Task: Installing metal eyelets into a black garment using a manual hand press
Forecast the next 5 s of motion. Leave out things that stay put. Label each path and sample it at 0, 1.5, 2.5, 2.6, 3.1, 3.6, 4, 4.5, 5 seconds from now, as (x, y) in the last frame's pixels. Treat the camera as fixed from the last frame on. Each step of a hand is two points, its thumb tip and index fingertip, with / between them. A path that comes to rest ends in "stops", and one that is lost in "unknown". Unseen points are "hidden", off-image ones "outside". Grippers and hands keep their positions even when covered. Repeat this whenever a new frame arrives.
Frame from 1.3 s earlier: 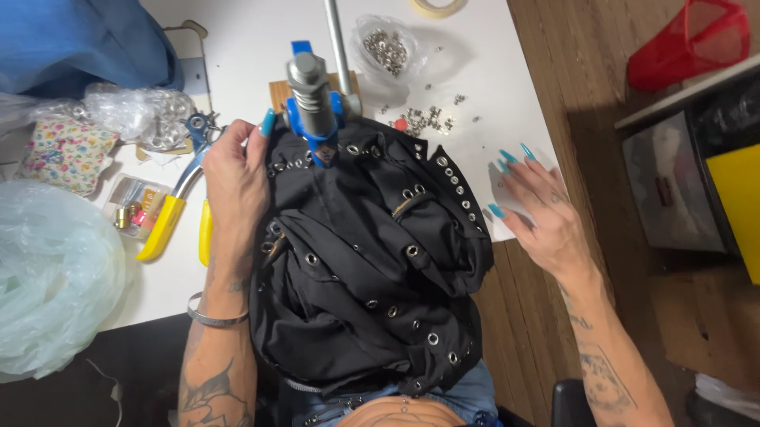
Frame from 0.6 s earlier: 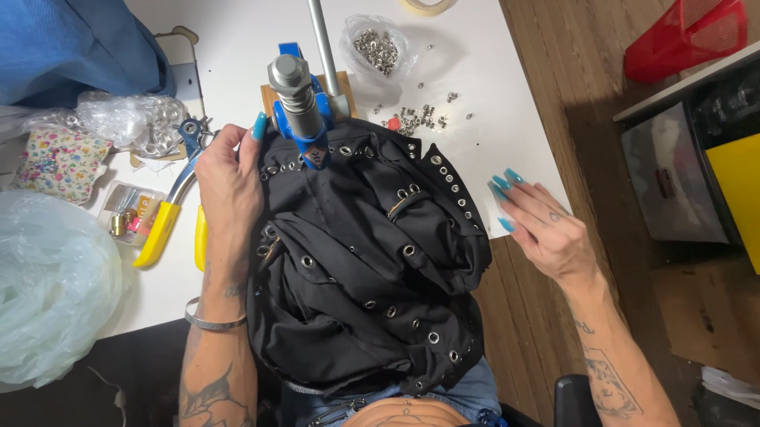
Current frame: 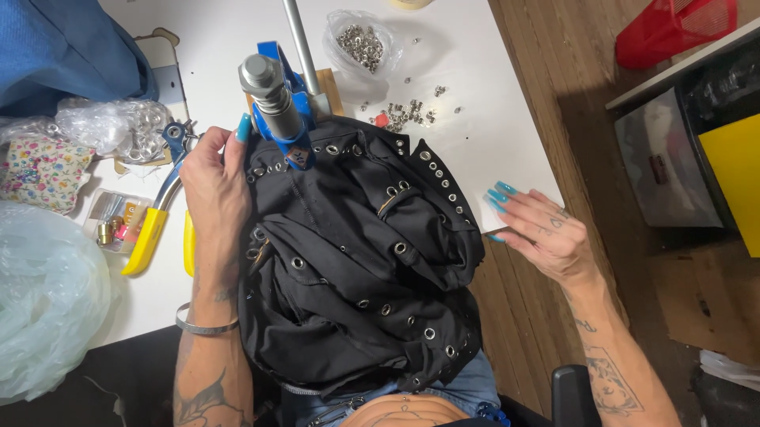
black garment with eyelets: (360, 257) (329, 270) (329, 269) (329, 269) (336, 262) (355, 252) (363, 240) (357, 225) (357, 238)
left hand: (240, 128)/(246, 153) (226, 133)/(234, 156) (226, 133)/(235, 157) (226, 133)/(235, 156) (233, 132)/(239, 150) (242, 130)/(246, 150) (246, 127)/(252, 147) (254, 131)/(250, 149) (247, 133)/(253, 148)
right hand: (495, 235)/(496, 216) (296, 178)/(299, 177) (295, 191)/(287, 172) (297, 190)/(287, 172) (386, 144)/(380, 129) (390, 159)/(383, 147) (403, 184)/(403, 179) (404, 218)/(397, 193) (400, 187)/(411, 181)

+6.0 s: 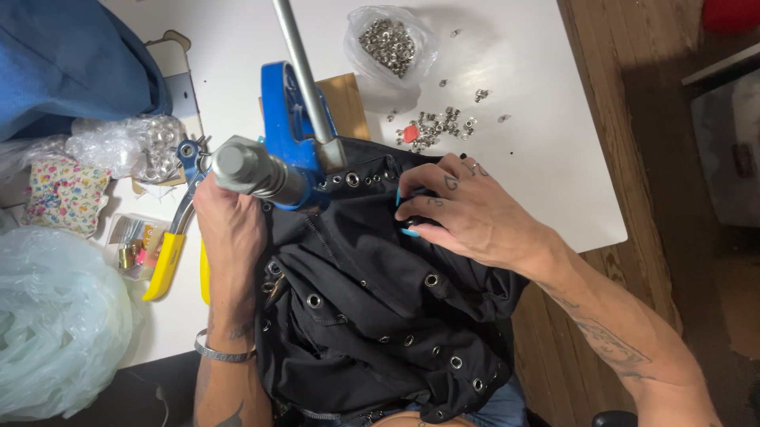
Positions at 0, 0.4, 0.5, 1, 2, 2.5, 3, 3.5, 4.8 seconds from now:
left hand: (252, 165)/(262, 168) (252, 163)/(252, 168) (253, 162)/(254, 169) (250, 159)/(261, 170) (256, 156)/(262, 174) (255, 155)/(260, 179) (254, 155)/(259, 179) (254, 153)/(257, 182) (253, 157)/(262, 177)
right hand: (412, 230)/(403, 213) (425, 219)/(426, 213) (428, 217)/(430, 212) (435, 217)/(439, 208) (434, 226)/(436, 213) (429, 224)/(431, 209) (419, 234)/(423, 219) (432, 223)/(433, 214) (464, 208)/(474, 185)

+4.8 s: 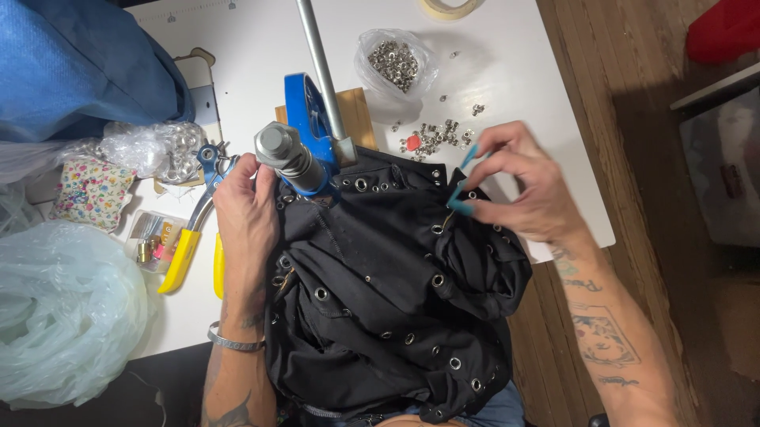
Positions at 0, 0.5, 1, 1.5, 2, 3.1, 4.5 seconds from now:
black garment with eyelets: (387, 285) (390, 289) (389, 290) (393, 292) (394, 293) (392, 290) (341, 302)
small metal washer: hidden (533, 199) (544, 206) (554, 213) (565, 221) hidden hidden
left hand: (269, 159)/(275, 179) (273, 163)/(278, 179) (273, 159)/(277, 182) (276, 163)/(284, 187) (278, 162)/(285, 183) (271, 167)/(278, 178) (252, 167)/(262, 188)
right hand: (459, 207)/(469, 186) (549, 205)/(556, 188) (537, 243)/(532, 200) (559, 263)/(551, 221) (560, 263)/(571, 217) (562, 259)/(562, 253) (314, 223)/(309, 215)

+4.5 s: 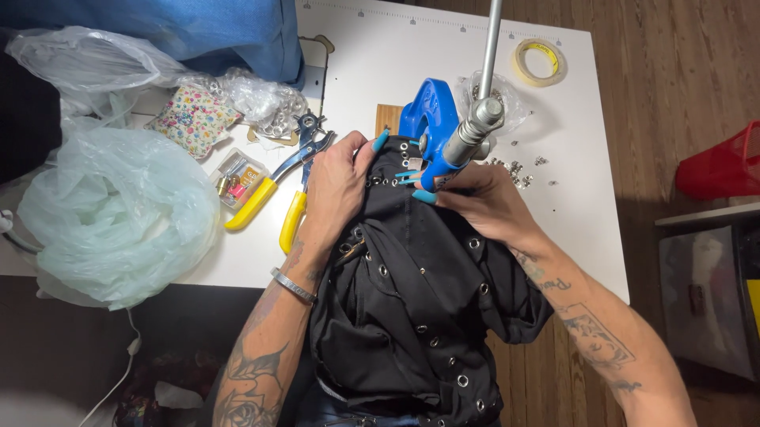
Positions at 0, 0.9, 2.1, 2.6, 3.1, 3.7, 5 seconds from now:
black garment with eyelets: (410, 279) (409, 279) (422, 277) (418, 282) (422, 278) (435, 282) (444, 329)
metal lever of the blue hand press: (492, 50) (492, 50) (622, 62) (555, 250) (497, 55) (510, 83) (510, 83)
left hand: (379, 138)/(370, 160) (377, 138)/(369, 162) (380, 135)/(364, 160) (381, 138)/(368, 162) (382, 133)/(372, 152) (379, 111)/(380, 135) (382, 230)/(383, 251)
right hand: (424, 198)/(422, 191) (423, 202)/(427, 192) (691, 163)/(746, 185) outside/(603, 405) (503, 64)/(508, 59) (471, 148)/(484, 142) (526, 178)/(536, 172)

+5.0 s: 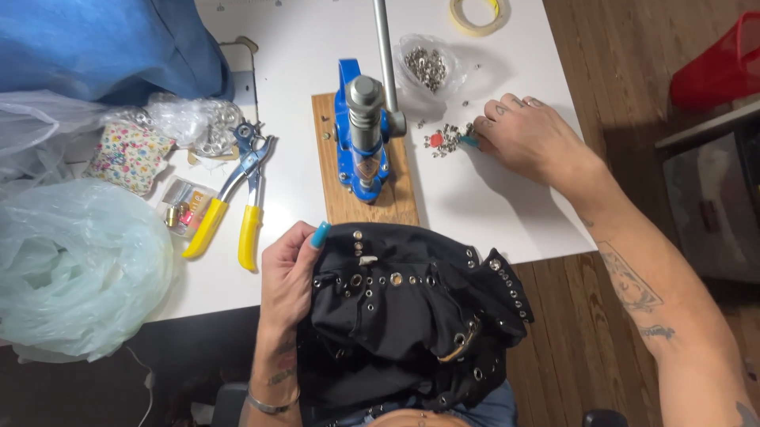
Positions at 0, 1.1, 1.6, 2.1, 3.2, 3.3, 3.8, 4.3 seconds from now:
black garment with eyelets: (404, 318) (403, 326) (398, 326) (386, 322) (394, 340) (398, 337) (399, 306) (392, 297)
left hand: (321, 231)/(328, 251) (319, 233)/(326, 253) (318, 236)/(326, 256) (313, 234)/(319, 253) (346, 233)/(353, 254) (339, 222)/(350, 242) (317, 176)/(325, 200) (314, 153)/(321, 180)
right hand: (475, 139)/(486, 130) (502, 166)/(516, 167) (460, 157)/(470, 152) (364, 182)/(381, 179) (396, 256)/(394, 247) (405, 241)/(405, 236) (387, 164)/(410, 144) (382, 153)/(404, 122)

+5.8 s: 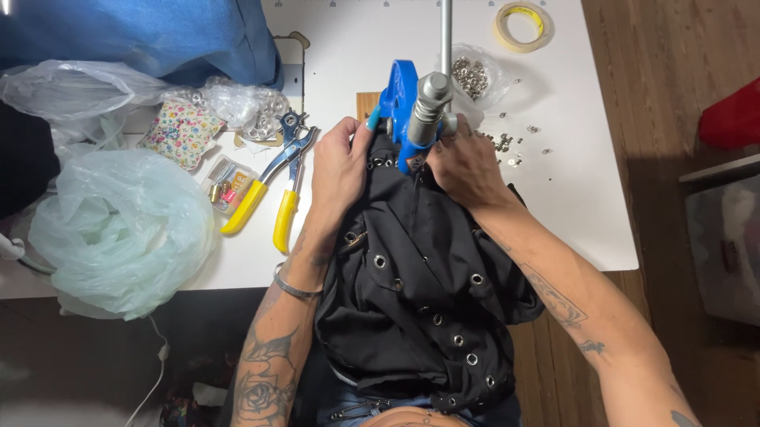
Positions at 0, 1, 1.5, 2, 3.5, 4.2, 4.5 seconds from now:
black garment with eyelets: (413, 273) (434, 267) (435, 270) (437, 270) (439, 270) stops
left hand: (368, 120)/(369, 143) (379, 125)/(369, 143) (377, 125)/(369, 145) (377, 126)/(369, 145) (376, 126)/(369, 147) (375, 130)/(371, 145) (381, 130)/(377, 145)
right hand: (431, 141)/(436, 148) (536, 220)/(537, 185) (540, 222)/(555, 178) (542, 223)/(542, 189) (551, 220)/(569, 192) (601, 253)/(613, 231) (597, 269)/(604, 247)

